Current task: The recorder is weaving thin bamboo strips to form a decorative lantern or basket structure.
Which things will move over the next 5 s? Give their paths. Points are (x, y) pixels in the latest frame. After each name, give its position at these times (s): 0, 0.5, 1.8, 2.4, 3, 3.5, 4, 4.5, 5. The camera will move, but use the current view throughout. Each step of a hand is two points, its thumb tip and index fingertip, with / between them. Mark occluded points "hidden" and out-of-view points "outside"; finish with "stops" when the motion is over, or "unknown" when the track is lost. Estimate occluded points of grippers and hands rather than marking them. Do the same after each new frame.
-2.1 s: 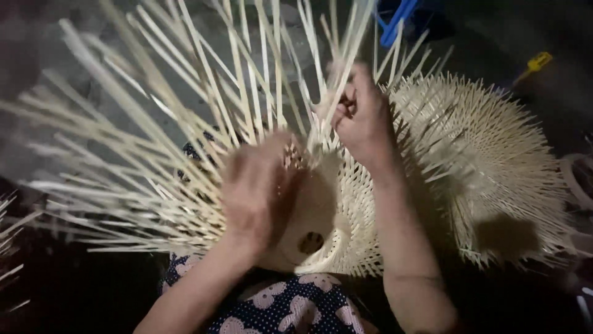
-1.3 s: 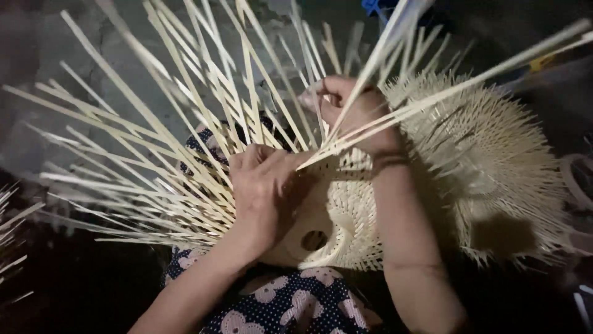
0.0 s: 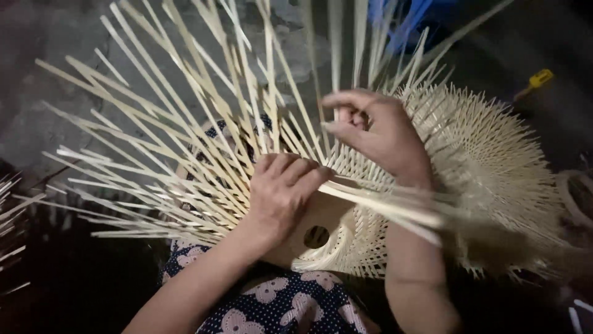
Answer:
partly woven bamboo basket with long loose strips: (304, 187) (308, 187) (316, 186) (320, 189) (321, 189) (320, 185) stops
left hand: (322, 169)/(322, 170) (312, 162)/(309, 163) (304, 178)/(305, 165) (307, 178)/(307, 172) (308, 180)/(310, 167) (313, 169)/(313, 170) (336, 176)/(332, 168) (332, 176)/(331, 170) (319, 155)/(314, 158)
right hand: (326, 117)/(329, 106) (366, 144)/(363, 132) (346, 112)/(349, 110) (369, 81)/(365, 83) (363, 70)/(361, 64) (369, 72)/(379, 73) (336, 108)/(344, 103) (320, 125)/(325, 122) (348, 117)/(342, 122)

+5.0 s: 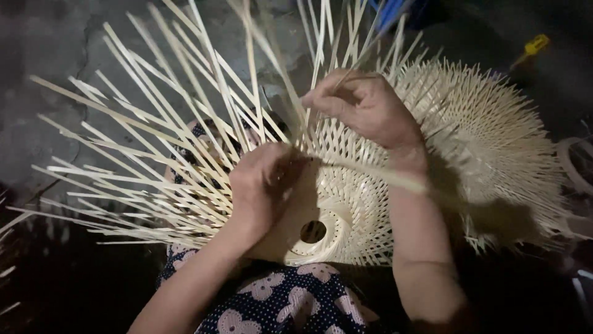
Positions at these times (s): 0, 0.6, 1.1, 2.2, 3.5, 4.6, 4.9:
partly woven bamboo basket with long loose strips: (302, 180) (303, 179) (302, 186) (302, 183) outside (260, 112) (254, 108)
left hand: (299, 152)/(295, 155) (287, 160)/(285, 144) (316, 176)/(313, 167) (299, 161)/(296, 160) (294, 24)/(282, 32) (282, 82)/(280, 81) (282, 88)/(283, 83)
right hand: (323, 112)/(318, 117) (312, 100)/(307, 95) (307, 93)/(313, 62) (315, 122)/(309, 117) (378, 32)/(373, 19) (306, 52)/(309, 17) (301, 56)/(302, 41)

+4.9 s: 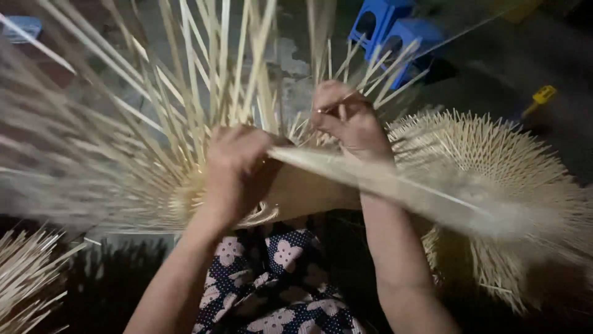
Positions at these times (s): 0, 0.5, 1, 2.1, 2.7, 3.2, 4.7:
partly woven bamboo basket with long loose strips: (264, 167) (266, 168) (272, 165) (279, 170) (281, 170) (280, 170) (274, 170)
left hand: (289, 150)/(289, 146) (280, 148)/(271, 148) (278, 142)/(264, 144) (278, 143)/(271, 140) (282, 142)/(278, 140) (280, 143)/(278, 140) (295, 149)/(289, 149)
right hand: (306, 121)/(308, 107) (330, 97)/(326, 87) (374, 99)/(381, 90) (328, 103)/(342, 99) (350, 102)/(351, 97) (366, 79)/(363, 58) (322, 128)/(327, 123)

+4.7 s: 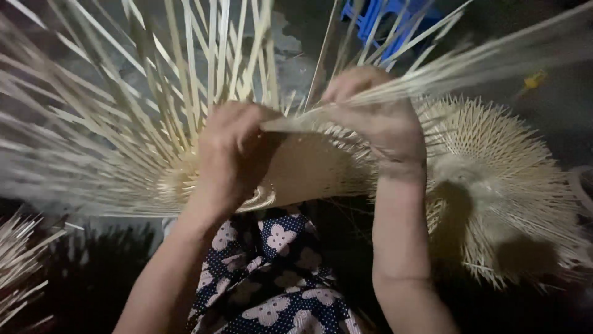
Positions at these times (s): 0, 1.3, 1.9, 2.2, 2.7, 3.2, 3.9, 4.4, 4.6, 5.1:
left hand: (292, 131)/(286, 130) (301, 144)/(297, 144) (287, 130)/(270, 130) (278, 115)/(248, 81) (285, 130)/(265, 113) (297, 131)/(299, 131) (298, 133)/(295, 137) (303, 139)/(297, 138) (289, 129)/(285, 130) (288, 129)/(278, 115)
right hand: (322, 108)/(328, 102) (298, 97)/(312, 81) (315, 94)/(319, 82) (316, 72)/(334, 49) (326, 78)/(326, 49) (307, 101)/(314, 95) (328, 75)/(338, 53) (298, 100)/(315, 90) (311, 101)/(325, 102) (342, 108)/(346, 100)

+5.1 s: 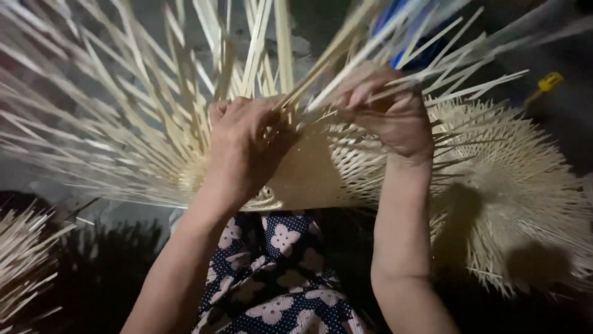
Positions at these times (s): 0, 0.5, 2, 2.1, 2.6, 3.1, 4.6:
left hand: (297, 130)/(287, 117) (304, 130)/(303, 132) (318, 136)/(314, 135) (311, 131)/(305, 129) (301, 136)/(299, 134) (311, 139)/(311, 137) (278, 121)/(253, 98)
right hand: (351, 111)/(356, 102) (318, 103)/(326, 95) (322, 102)/(336, 91) (338, 112)/(346, 103) (371, 63)/(390, 42) (341, 87)/(347, 71) (344, 73)/(333, 63)

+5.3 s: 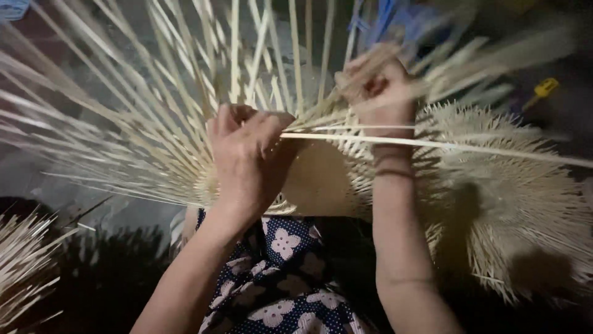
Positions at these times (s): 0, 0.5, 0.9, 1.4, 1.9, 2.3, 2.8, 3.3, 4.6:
left hand: (308, 139)/(293, 129) (304, 132)/(302, 129) (302, 136)/(292, 129) (312, 143)/(317, 142) (325, 147)/(322, 142) (311, 132)/(301, 127) (308, 138)/(306, 128) (313, 132)/(319, 126) (311, 129)/(314, 118)
right hand: (343, 78)/(348, 66) (324, 111)/(335, 106) (336, 87)/(345, 70) (340, 76)/(353, 62) (326, 94)/(329, 84) (369, 109)/(372, 99) (342, 84)/(360, 51) (341, 86)/(346, 77) (346, 80)/(350, 78)

